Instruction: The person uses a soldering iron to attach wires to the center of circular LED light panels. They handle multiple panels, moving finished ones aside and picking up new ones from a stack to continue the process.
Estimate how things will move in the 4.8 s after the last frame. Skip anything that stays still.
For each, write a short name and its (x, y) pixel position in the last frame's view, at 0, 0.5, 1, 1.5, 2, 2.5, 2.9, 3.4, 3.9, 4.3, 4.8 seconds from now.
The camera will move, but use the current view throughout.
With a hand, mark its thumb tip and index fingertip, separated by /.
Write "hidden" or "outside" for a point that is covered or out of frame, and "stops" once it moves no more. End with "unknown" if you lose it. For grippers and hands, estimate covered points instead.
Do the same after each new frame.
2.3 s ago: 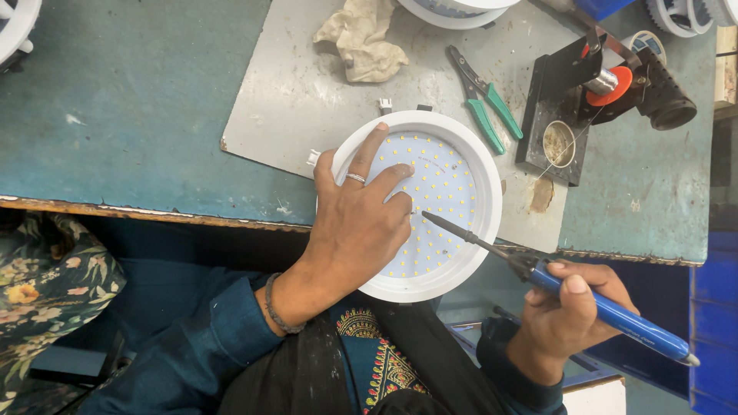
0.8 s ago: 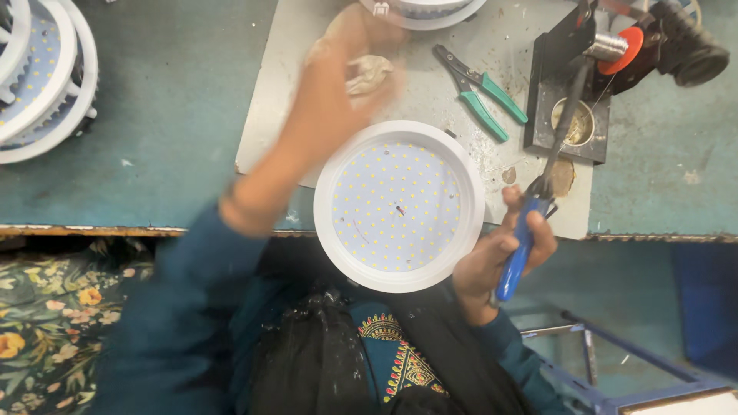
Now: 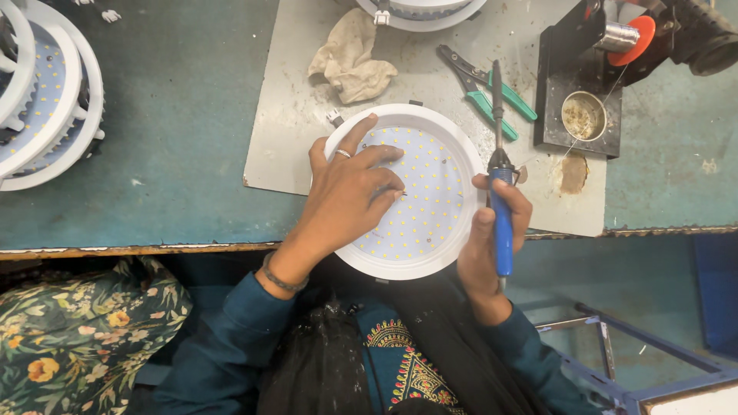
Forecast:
blue-handled soldering iron: (500, 179) (489, 170) (487, 172) (489, 171) (493, 177) (493, 180) (492, 182) stops
left hand: (396, 195)/(396, 193) (398, 187)/(397, 189) (395, 185)/(395, 188) (395, 195)/(409, 194) (406, 196)/(396, 193) (391, 181)/(400, 182) (399, 193)/(405, 198) (400, 204)/(398, 201) (398, 201)/(396, 200) (405, 201)/(401, 198) (399, 196)/(393, 195)
right hand: (484, 215)/(500, 186) (473, 203)/(486, 176) (470, 204)/(484, 176) (471, 200)/(486, 173) (473, 203)/(487, 176) (474, 201)/(488, 172) (474, 205)/(490, 181) (474, 209)/(487, 183) stops

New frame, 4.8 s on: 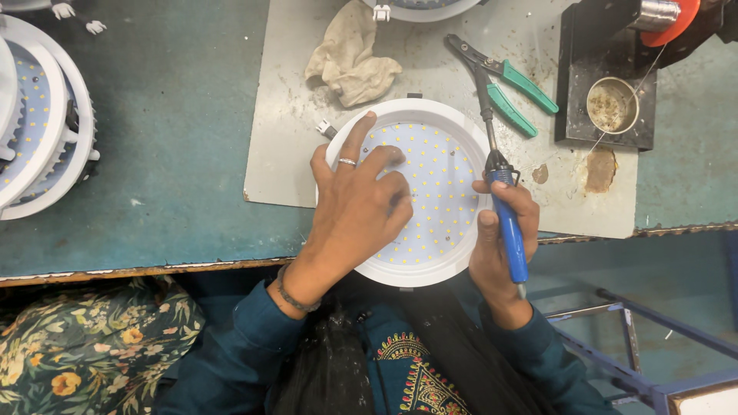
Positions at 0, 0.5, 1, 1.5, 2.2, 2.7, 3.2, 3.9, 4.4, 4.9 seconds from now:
blue-handled soldering iron: (499, 180) (501, 200) (533, 222) (548, 262) (536, 259) (553, 258) (538, 255) (539, 250) (541, 251) (567, 250)
left hand: (404, 199)/(398, 198) (405, 208)/(403, 206) (406, 213)/(402, 212) (407, 215)/(403, 214) (402, 220)/(396, 221) (402, 214)/(400, 211) stops
right hand: (482, 216)/(498, 186) (478, 235)/(496, 209) (523, 267)/(543, 233) (576, 266)/(565, 251) (551, 254)/(538, 245) (572, 247)/(551, 244) (544, 244)/(532, 239) (548, 240)/(535, 236) (561, 241)/(543, 237) (597, 243)/(572, 243)

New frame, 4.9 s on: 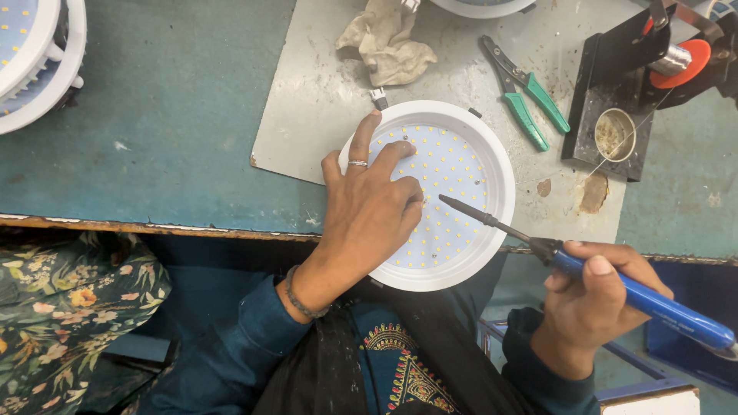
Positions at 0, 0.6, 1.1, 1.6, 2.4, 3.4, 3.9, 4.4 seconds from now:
blue-handled soldering iron: (571, 263) (586, 240) (596, 256) (517, 98) (571, 141) (520, 118) (493, 126) (501, 119)
round white LED light panel: (422, 196) (430, 208) (403, 158) (436, 118) (476, 166) (426, 132) (404, 139) (396, 153)
left hand: (415, 201)/(408, 202) (400, 217)/(403, 180) (345, 189)/(331, 152) (392, 68)/(400, 15) (346, 148)/(352, 142) (322, 250)/(328, 237) (358, 196)/(361, 158) (323, 136)/(363, 126)
right hand: (604, 260)/(573, 256) (630, 267)/(601, 235) (633, 294)/(612, 241) (493, 152)/(521, 102) (521, 190)/(572, 134) (480, 173)/(519, 107) (468, 188)/(489, 130) (468, 177)/(501, 110)

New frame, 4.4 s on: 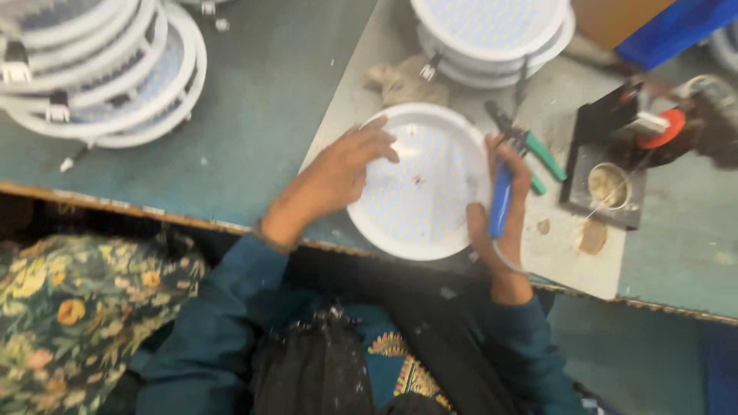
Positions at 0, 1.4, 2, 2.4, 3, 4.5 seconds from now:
blue-handled soldering iron: (507, 159) (526, 162) (516, 162) (510, 163) (513, 162) (589, 262)
round white LED light panel: (419, 181) (425, 202) stops
left hand: (361, 164)/(393, 158) (419, 194)/(420, 192) (421, 214)/(421, 209) (419, 214)/(423, 211) (427, 209)/(422, 205) (415, 206)/(414, 208)
right hand: (480, 207)/(506, 150) (493, 215)/(511, 167) (489, 215)/(504, 167) (490, 215)/(498, 167) (495, 213)/(500, 165) (611, 264)/(611, 253)

